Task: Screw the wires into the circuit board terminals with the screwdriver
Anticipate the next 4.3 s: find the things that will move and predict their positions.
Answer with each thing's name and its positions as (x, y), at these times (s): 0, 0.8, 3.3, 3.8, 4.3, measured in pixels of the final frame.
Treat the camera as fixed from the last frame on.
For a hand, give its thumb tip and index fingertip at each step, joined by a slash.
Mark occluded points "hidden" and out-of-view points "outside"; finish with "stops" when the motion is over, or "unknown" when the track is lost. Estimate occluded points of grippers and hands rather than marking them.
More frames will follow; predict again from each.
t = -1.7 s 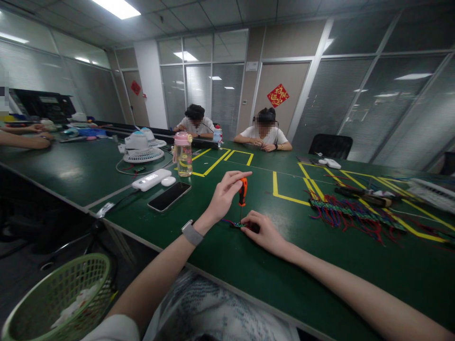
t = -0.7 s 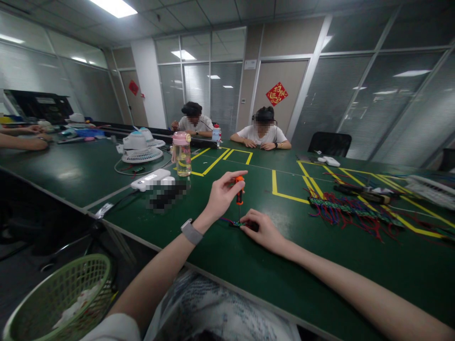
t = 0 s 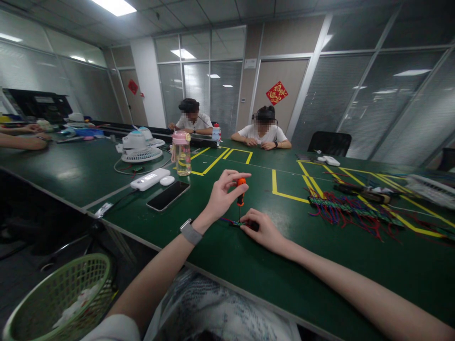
left hand: (247, 184)/(250, 176) (243, 180)/(251, 175) (241, 179)/(244, 173) stops

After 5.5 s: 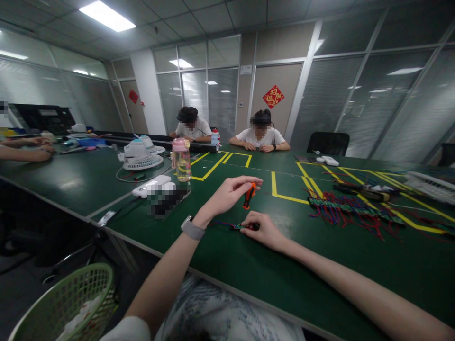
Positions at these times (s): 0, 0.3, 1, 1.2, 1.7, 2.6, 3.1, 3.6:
left hand: (254, 185)/(264, 184) (247, 185)/(253, 180) (243, 184)/(248, 176) stops

